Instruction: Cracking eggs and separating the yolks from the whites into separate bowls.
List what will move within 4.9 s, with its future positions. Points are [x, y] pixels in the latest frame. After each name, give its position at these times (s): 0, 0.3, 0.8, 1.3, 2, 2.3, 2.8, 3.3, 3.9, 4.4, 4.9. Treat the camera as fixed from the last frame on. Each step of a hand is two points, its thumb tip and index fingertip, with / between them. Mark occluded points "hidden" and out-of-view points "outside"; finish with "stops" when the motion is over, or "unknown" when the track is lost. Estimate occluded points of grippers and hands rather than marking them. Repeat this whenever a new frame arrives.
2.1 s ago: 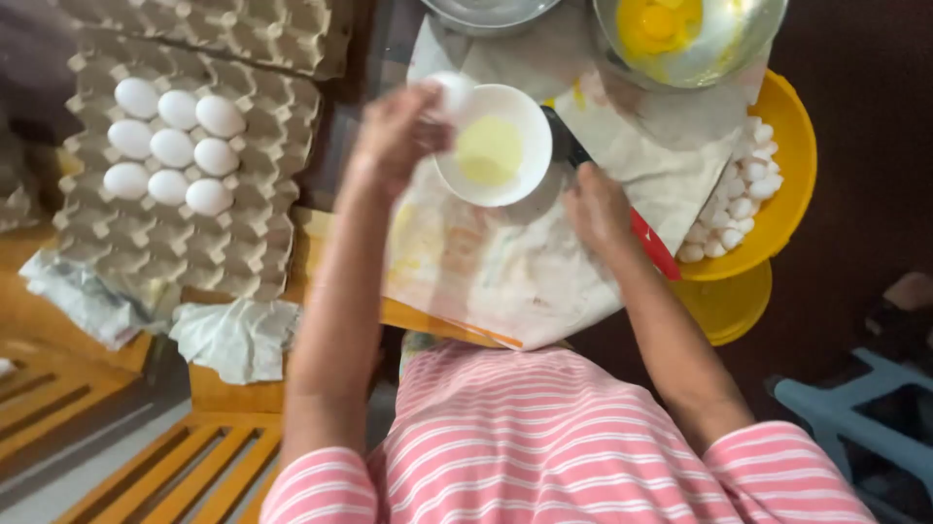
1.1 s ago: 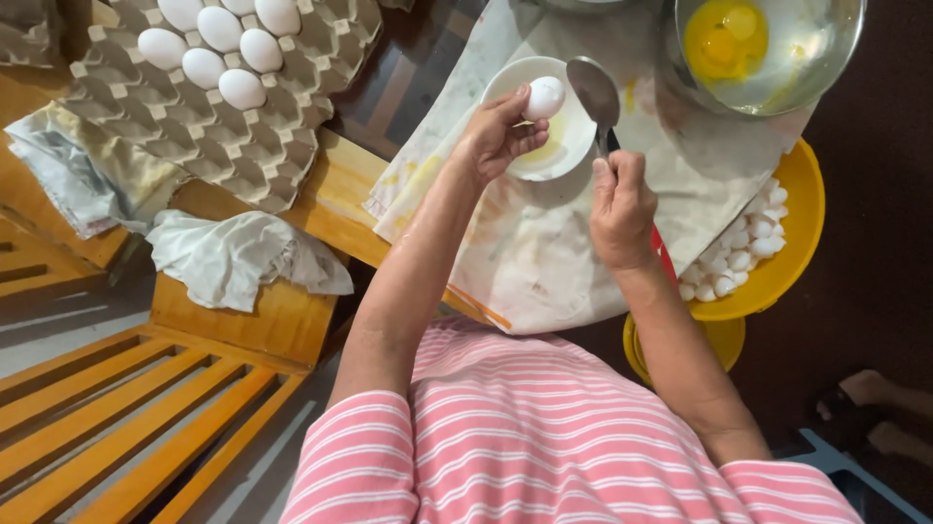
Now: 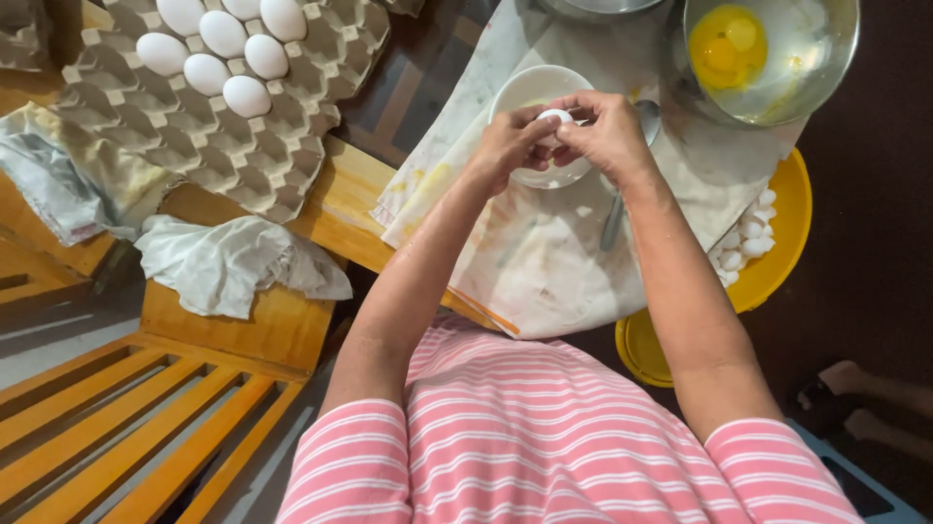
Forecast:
white egg: [553, 124] [552, 124] [558, 123] [561, 125] [551, 118] [541, 115] [552, 109] [566, 105] [557, 113] [558, 83] [688, 107]
egg yolk: hidden hidden hidden [561, 127] [554, 120] [544, 116] [554, 111] [569, 107] [559, 119] [570, 124] [579, 127]
left hand: [558, 118]/[565, 123] [554, 116]/[564, 129] [555, 113]/[569, 128] [548, 117]/[566, 120] [537, 111]/[554, 102] [528, 111]/[542, 102] [537, 103]/[549, 103] [553, 98]/[566, 100] [559, 105]/[565, 99] [567, 89]/[560, 64] [512, 135]/[525, 101]
right hand: [559, 129]/[546, 113] [558, 128]/[545, 112] [558, 128]/[553, 109] [567, 122]/[565, 108] [642, 54]/[653, 37] [622, 139]/[632, 113] [811, 217]/[863, 229] [888, 142]/[885, 116] [550, 127]/[545, 106] [579, 147]/[554, 102] [586, 147]/[567, 107]

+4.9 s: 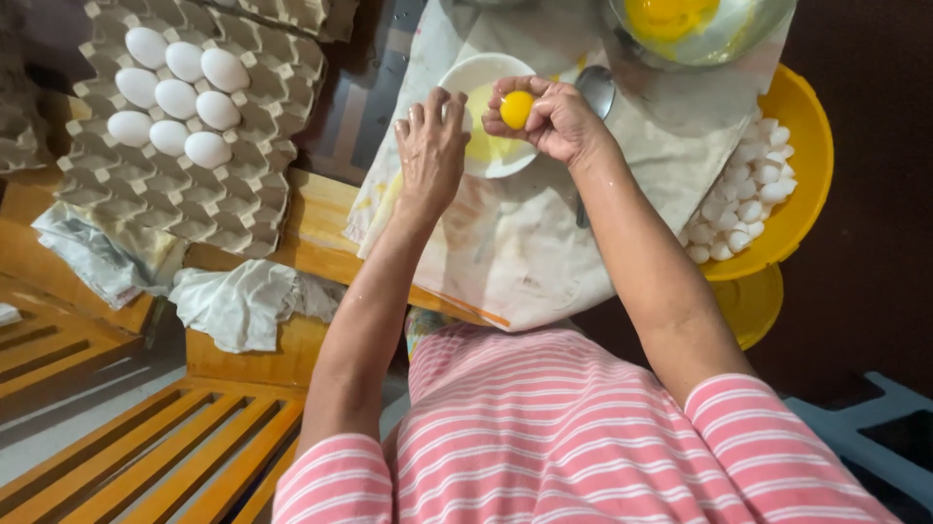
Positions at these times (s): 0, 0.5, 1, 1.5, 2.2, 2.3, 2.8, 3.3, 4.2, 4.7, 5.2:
white egg: [600, 64] [772, 54] hidden hidden hidden hidden hidden hidden hidden hidden hidden
egg yolk: [516, 109] [504, 124] [520, 108] [491, 113] [481, 87] [473, 90] [470, 89] [509, 106] [485, 106] [498, 100] [502, 99]
left hand: [456, 132]/[457, 96] [766, 72]/[770, 44] [476, 58]/[485, 49] [487, 73]/[506, 77] [475, 49]/[494, 58] [468, 59]/[486, 61] [465, 58]/[485, 65] [494, 60]/[503, 59] [484, 75]/[495, 79] [505, 71]/[519, 80] [483, 75]/[499, 79]
right hand: [528, 128]/[499, 92] [516, 143]/[490, 104] [529, 133]/[508, 94] [510, 97]/[485, 83] [514, 32]/[489, 82] [488, 58]/[479, 68] [533, 54]/[511, 50] [519, 56]/[499, 81] [494, 31]/[485, 62] [511, 49]/[492, 70] [506, 38]/[486, 79]

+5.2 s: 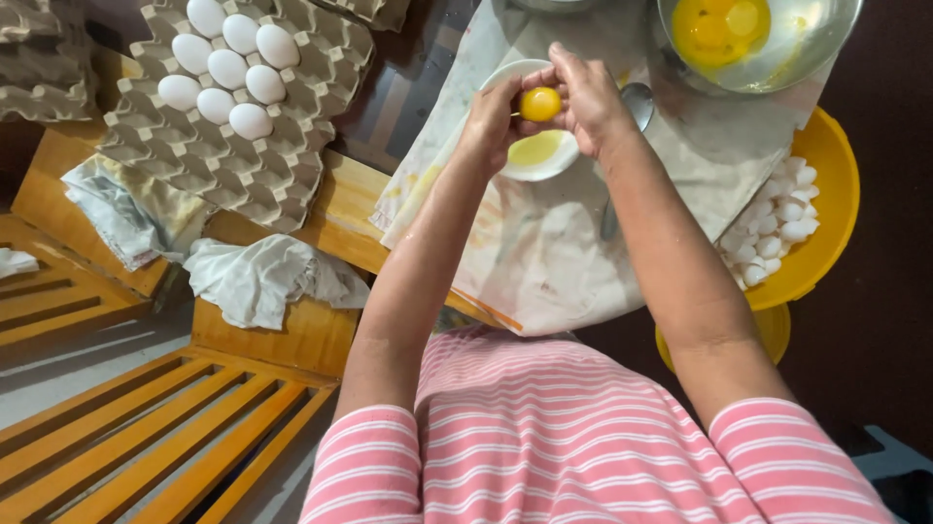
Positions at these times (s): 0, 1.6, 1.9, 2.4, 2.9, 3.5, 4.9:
white egg: hidden hidden outside outside outside [535, 117] [547, 125]
egg yolk: [539, 103] [540, 116] [542, 115] [546, 113] [727, 21] hidden hidden
right hand: [552, 45]/[527, 83] [554, 76]/[520, 98] [561, 80]/[527, 101] [567, 78]/[528, 102] outside [617, 176]/[633, 175] [623, 155]/[633, 138]

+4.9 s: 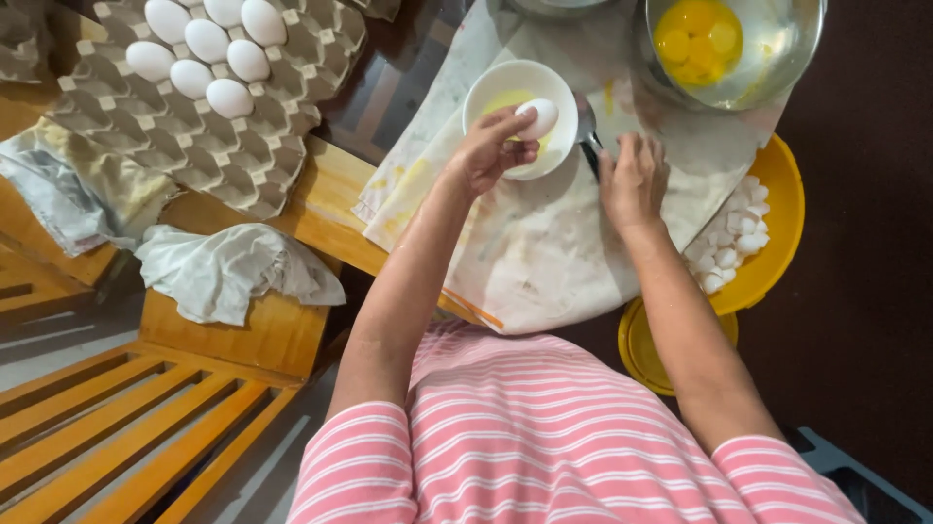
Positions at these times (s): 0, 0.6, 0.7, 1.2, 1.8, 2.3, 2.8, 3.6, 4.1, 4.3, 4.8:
white egg: [535, 118] [537, 128] [537, 130] [535, 120] [530, 117] [525, 111] [519, 117] [526, 104] [527, 97] [512, 74] [655, 115]
egg yolk: hidden hidden hidden hidden [523, 122] [526, 115] [519, 121] [526, 110] [526, 125] [532, 115] [542, 116]
left hand: [532, 112]/[538, 110] [535, 121]/[550, 116] [534, 119]/[548, 121] [535, 112]/[544, 106] [517, 111]/[534, 104] [507, 109]/[523, 99] [502, 112]/[527, 104] [508, 100]/[534, 98] [535, 92]/[531, 87] [523, 80]/[513, 62] [484, 131]/[486, 90]
right hand: [603, 153]/[613, 137] [536, 129]/[536, 124] [538, 127]/[536, 122] [526, 123]/[531, 110] [532, 119]/[524, 108] [553, 107]/[533, 80] [558, 123]/[551, 87] [689, 137]/[685, 101] [533, 140]/[515, 103] [542, 136]/[521, 101] [549, 135]/[530, 99]

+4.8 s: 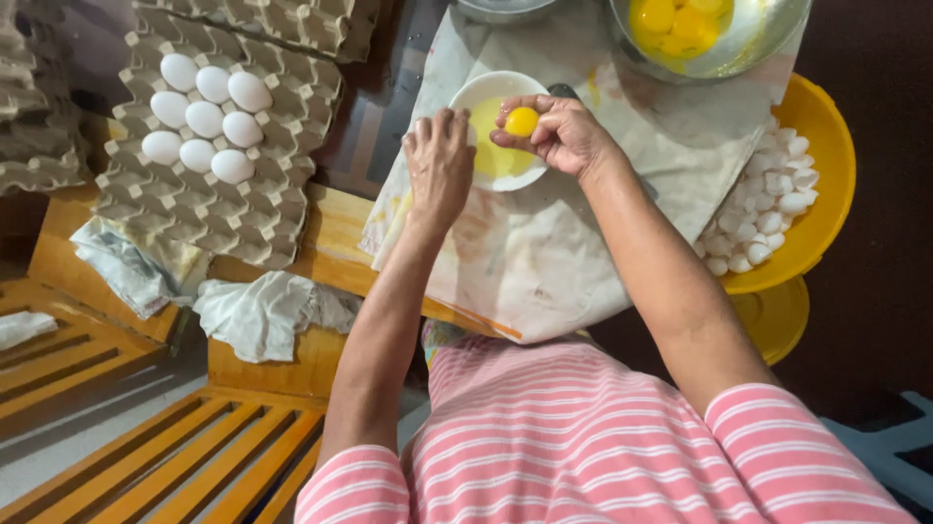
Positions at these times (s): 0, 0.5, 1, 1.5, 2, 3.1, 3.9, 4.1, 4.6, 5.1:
white egg: [626, 106] [851, 129] hidden hidden hidden hidden hidden hidden hidden hidden
egg yolk: [522, 122] [509, 142] [521, 125] [499, 132] [494, 124] [511, 116] [485, 131] [474, 131] [497, 120] [511, 119]
left hand: [468, 147]/[461, 108] [831, 147]/[834, 79] [491, 101]/[503, 99] [495, 97]/[514, 106] [498, 102]/[515, 102] [477, 99]/[497, 102] [490, 83]/[501, 104] [477, 92]/[491, 107] [498, 97]/[513, 107] [492, 100]/[506, 102]
right hand: [532, 139]/[506, 109] [520, 161]/[497, 127] [531, 141]/[506, 108] [523, 99]/[485, 75] [540, 124]/[511, 97] [532, 131]/[495, 101] [475, 65]/[488, 110] [488, 55]/[495, 101] [516, 69]/[488, 96] [523, 61]/[504, 98]

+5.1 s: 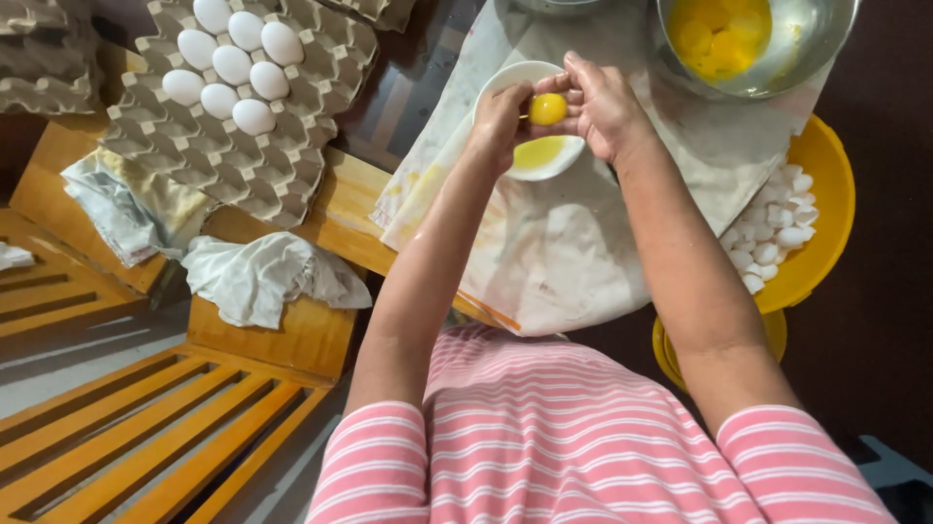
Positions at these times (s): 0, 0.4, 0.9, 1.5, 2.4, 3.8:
white egg: hidden hidden hidden hidden outside [557, 124]
metal spoon: [626, 157] [626, 157] [626, 157] [626, 157] [626, 157] [653, 122]
egg yolk: [547, 109] [545, 101] [568, 121] [562, 132] [735, 31] hidden
left hand: [528, 89]/[541, 94] [556, 69]/[573, 78] [510, 108]/[516, 110] outside outside [545, 112]/[551, 115]
right hand: [568, 54]/[543, 88] [588, 31]/[545, 63] [581, 75]/[556, 100] [577, 90]/[545, 114] outside/[743, 0] [658, 151]/[659, 148]

